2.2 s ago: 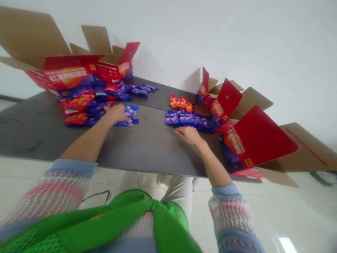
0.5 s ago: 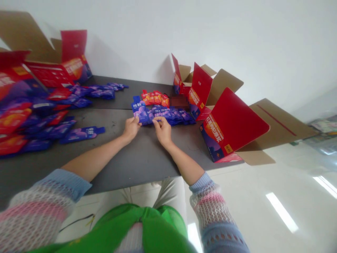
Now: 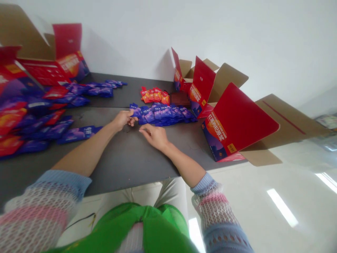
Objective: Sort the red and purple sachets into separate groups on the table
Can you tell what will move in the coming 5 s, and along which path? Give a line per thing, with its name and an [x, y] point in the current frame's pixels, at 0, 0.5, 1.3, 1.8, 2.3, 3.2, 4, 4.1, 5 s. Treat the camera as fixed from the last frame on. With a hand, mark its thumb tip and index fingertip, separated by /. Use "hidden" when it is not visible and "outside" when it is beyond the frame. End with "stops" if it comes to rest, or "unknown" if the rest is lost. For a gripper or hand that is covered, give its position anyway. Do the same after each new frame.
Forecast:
purple sachet: [79, 134] [79, 134] [79, 134] [79, 134] [84, 139] [146, 118] [151, 114] [149, 114] [181, 109]
right hand: [140, 130]/[140, 129] [141, 133]/[140, 133] [143, 134]/[142, 133] [142, 134]/[142, 133] [141, 135]/[141, 134] [148, 126]/[148, 122] [151, 122]/[154, 124] [154, 120]/[154, 123] [187, 108]/[185, 108]

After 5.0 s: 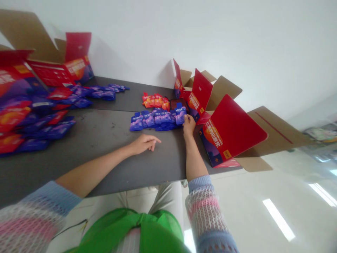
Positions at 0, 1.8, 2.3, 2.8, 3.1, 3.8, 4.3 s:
purple sachet: [60, 129] hidden [99, 124] [99, 126] [124, 127] [133, 131] [137, 123]
right hand: [186, 115]/[185, 115] [200, 120]/[196, 117] [197, 120]/[193, 117] [182, 116]/[178, 116] [139, 133]/[141, 127] [133, 138]/[135, 143] [137, 130]/[140, 138]

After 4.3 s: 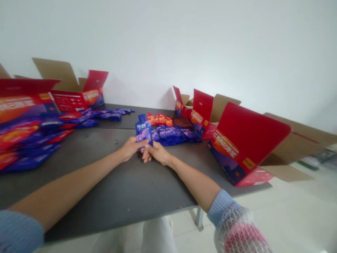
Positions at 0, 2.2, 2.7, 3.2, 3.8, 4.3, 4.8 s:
purple sachet: [143, 131] [183, 133] hidden hidden hidden hidden hidden
purple sachet: hidden hidden hidden hidden hidden [78, 132] [105, 118]
left hand: [150, 141]/[146, 148] [154, 150]/[156, 153] [152, 154]/[158, 155] [153, 155]/[157, 155] [56, 138]/[38, 137] [96, 132]/[89, 136] [104, 129]/[104, 129]
right hand: [142, 142]/[144, 153] [184, 129]/[186, 130] [179, 127]/[180, 124] [181, 128]/[182, 130] [176, 128]/[176, 129] [170, 132]/[170, 136] [157, 137]/[155, 139]

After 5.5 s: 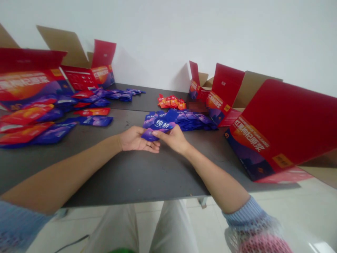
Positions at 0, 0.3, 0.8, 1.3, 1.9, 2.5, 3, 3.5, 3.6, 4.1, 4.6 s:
purple sachet: [160, 126] [164, 126] [161, 123] [160, 128] [207, 147] [207, 141] stops
purple sachet: [94, 121] [94, 121] [94, 121] [94, 121] [94, 121] [94, 121] [94, 121] [115, 129] [120, 131] [121, 119] [132, 119]
left hand: [153, 132]/[157, 140] [160, 142]/[160, 140] [160, 136]/[154, 145] [168, 146]/[161, 154] [151, 137]/[155, 137] [150, 136]/[154, 137] [138, 126]/[139, 124] unknown
right hand: [152, 131]/[155, 133] [156, 131]/[161, 133] [155, 129]/[160, 130] [165, 119]/[164, 129] [211, 147]/[221, 143] [199, 142]/[207, 134] [200, 150]/[203, 138] [207, 147]/[206, 143] [205, 150]/[203, 149] [163, 150]/[162, 149] [138, 139]/[139, 130]

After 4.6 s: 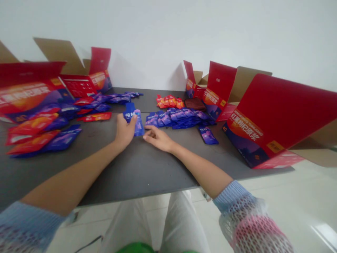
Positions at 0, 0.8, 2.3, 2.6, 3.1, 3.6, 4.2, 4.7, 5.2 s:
purple sachet: [134, 121] [155, 125] [146, 134] [167, 129] [205, 137] [202, 138] [199, 133] [201, 135] [201, 135]
left hand: [136, 117]/[131, 116] [155, 125]/[154, 131] [135, 110]/[146, 120] [118, 110]/[132, 115] [136, 120]/[139, 120] [135, 121]/[138, 120] [133, 119]/[136, 118] [117, 109]/[118, 110] [130, 103]/[120, 94]
right hand: [142, 138]/[142, 130] [148, 140]/[149, 147] [147, 137]/[160, 144] [170, 126]/[177, 139] [206, 137]/[213, 147] [199, 137]/[210, 133] [197, 143]/[201, 131] [205, 161]/[201, 153] [170, 156]/[162, 148]

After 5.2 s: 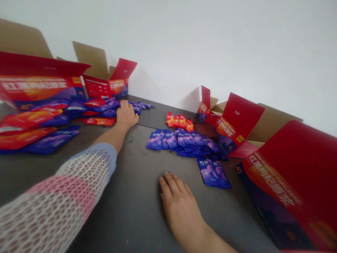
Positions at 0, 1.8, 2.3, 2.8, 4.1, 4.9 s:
purple sachet: hidden hidden [165, 148] [157, 144] [169, 140] [167, 139]
bunch of purple sachets: [134, 109] hidden [124, 127] stops
right hand: [166, 194]/[160, 179] [144, 165]/[140, 161] [164, 158]/[165, 154] [155, 155]/[160, 171] [168, 148]/[167, 157] [173, 147]/[170, 150]

